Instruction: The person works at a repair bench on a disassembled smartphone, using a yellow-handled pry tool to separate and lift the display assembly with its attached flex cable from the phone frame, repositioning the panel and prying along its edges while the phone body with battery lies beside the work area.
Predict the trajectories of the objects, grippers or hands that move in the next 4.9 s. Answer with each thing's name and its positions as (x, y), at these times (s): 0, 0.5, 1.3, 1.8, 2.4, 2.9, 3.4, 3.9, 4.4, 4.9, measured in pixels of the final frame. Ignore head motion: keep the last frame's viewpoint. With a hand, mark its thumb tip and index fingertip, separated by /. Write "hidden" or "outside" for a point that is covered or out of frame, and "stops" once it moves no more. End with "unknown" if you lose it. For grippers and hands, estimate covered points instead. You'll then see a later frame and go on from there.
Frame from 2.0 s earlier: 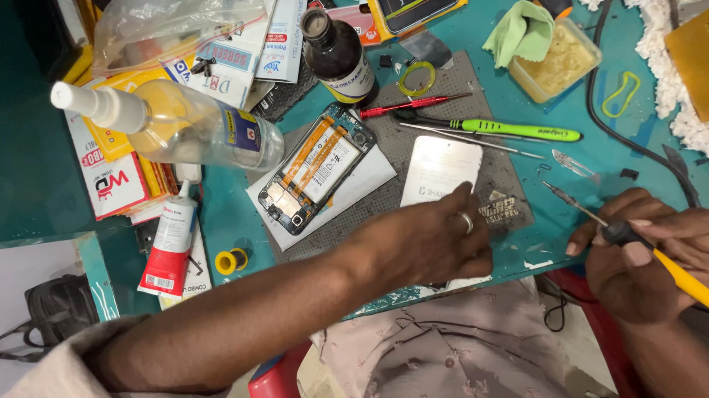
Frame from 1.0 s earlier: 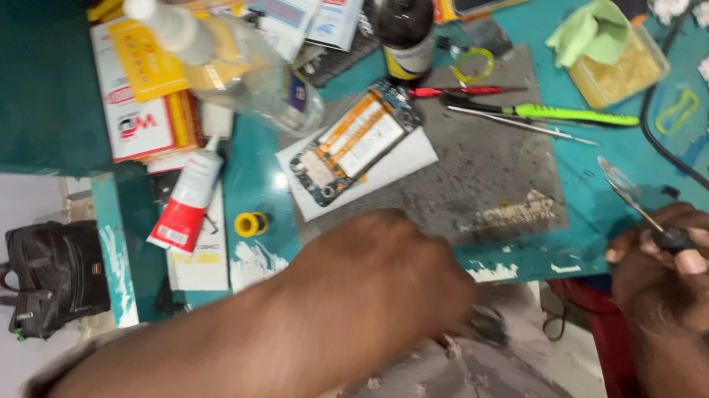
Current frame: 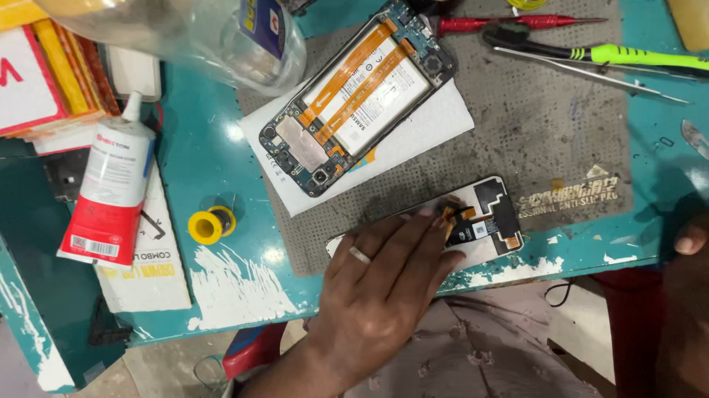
phone display panel with orange flex cable: (449, 227) (438, 220) (414, 232) (412, 239) (417, 243) stops
yellow-handled soldering iron: hidden hidden (614, 355) (546, 325) (542, 330) (542, 329) (544, 331) (551, 347) (556, 350) (561, 354)
left hand: (451, 255)/(436, 228) (440, 247)/(435, 229) (440, 288)/(449, 242) (449, 278)/(455, 244) (443, 270)/(458, 244) (436, 268)/(458, 245) (435, 268)/(457, 245) (433, 264)/(457, 245) (434, 264)/(458, 243) (445, 272)/(457, 244)
right hand: outside/(688, 230) (687, 242)/(678, 247) (576, 339)/(597, 345) (536, 322)/(565, 335) (533, 334)/(553, 337) (531, 336)/(547, 334) (535, 339)/(553, 335) (552, 362)/(572, 353) (573, 376)/(581, 360) (569, 378)/(585, 366)

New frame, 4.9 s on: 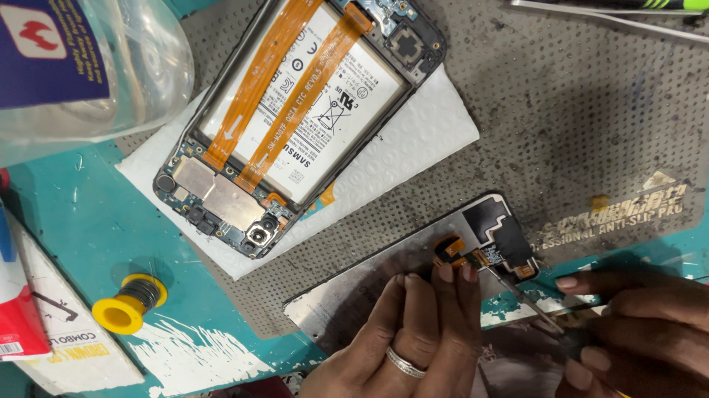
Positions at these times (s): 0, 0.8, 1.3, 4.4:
yellow-handled soldering iron: (574, 342) (572, 332) (569, 330) outside
right hand: (583, 367)/(602, 357) (561, 343)/(591, 340) (556, 331)/(585, 336) outside

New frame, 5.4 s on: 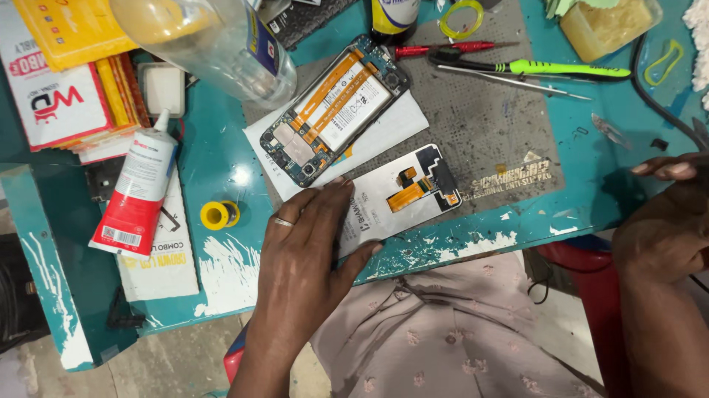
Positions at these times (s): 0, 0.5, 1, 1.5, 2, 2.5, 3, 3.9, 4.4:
phone display panel with orange flex cable: (379, 206) (379, 201) (379, 203) (417, 207) (440, 218) (453, 195) (458, 193) (478, 184) (485, 199)
yellow-handled soldering iron: (604, 213) (556, 228) (575, 211) (590, 226) (513, 193) (529, 169) (507, 199) (502, 190) (508, 193)
left hand: (376, 247)/(342, 185) (390, 253)/(374, 207) (378, 252)/(338, 186) (422, 234)/(399, 201) (462, 292)/(423, 240) (369, 258)/(349, 222) (389, 270)/(379, 216) (400, 287)/(409, 248) (398, 292)/(409, 254)
right hand: outside/(668, 185) (551, 259)/(539, 222) (577, 242)/(558, 205) (492, 291)/(560, 219) (475, 273)/(479, 197) (484, 239)/(492, 179) (447, 252)/(478, 200) (430, 241)/(476, 191) (435, 250)/(480, 191)

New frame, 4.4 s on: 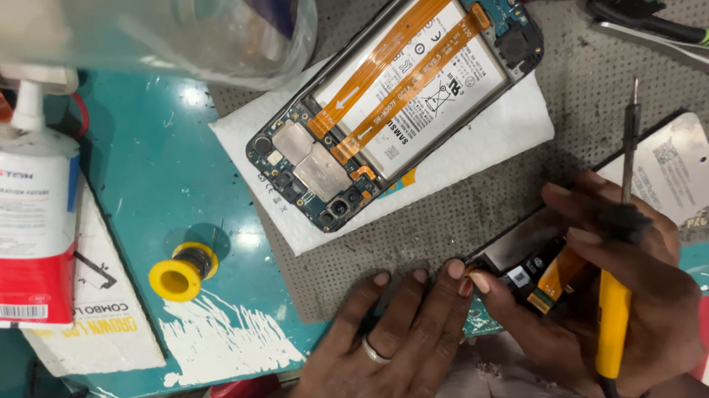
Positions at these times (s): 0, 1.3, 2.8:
phone display panel with orange flex cable: (576, 227) (571, 240) (580, 229)
yellow-handled soldering iron: (622, 230) (627, 246) (606, 237)
left hand: (439, 335)/(455, 285) (435, 320)/(447, 298) (439, 309)/(454, 284)
right hand: (487, 277)/(583, 226) (494, 301)/(562, 238) (478, 285)/(566, 230)

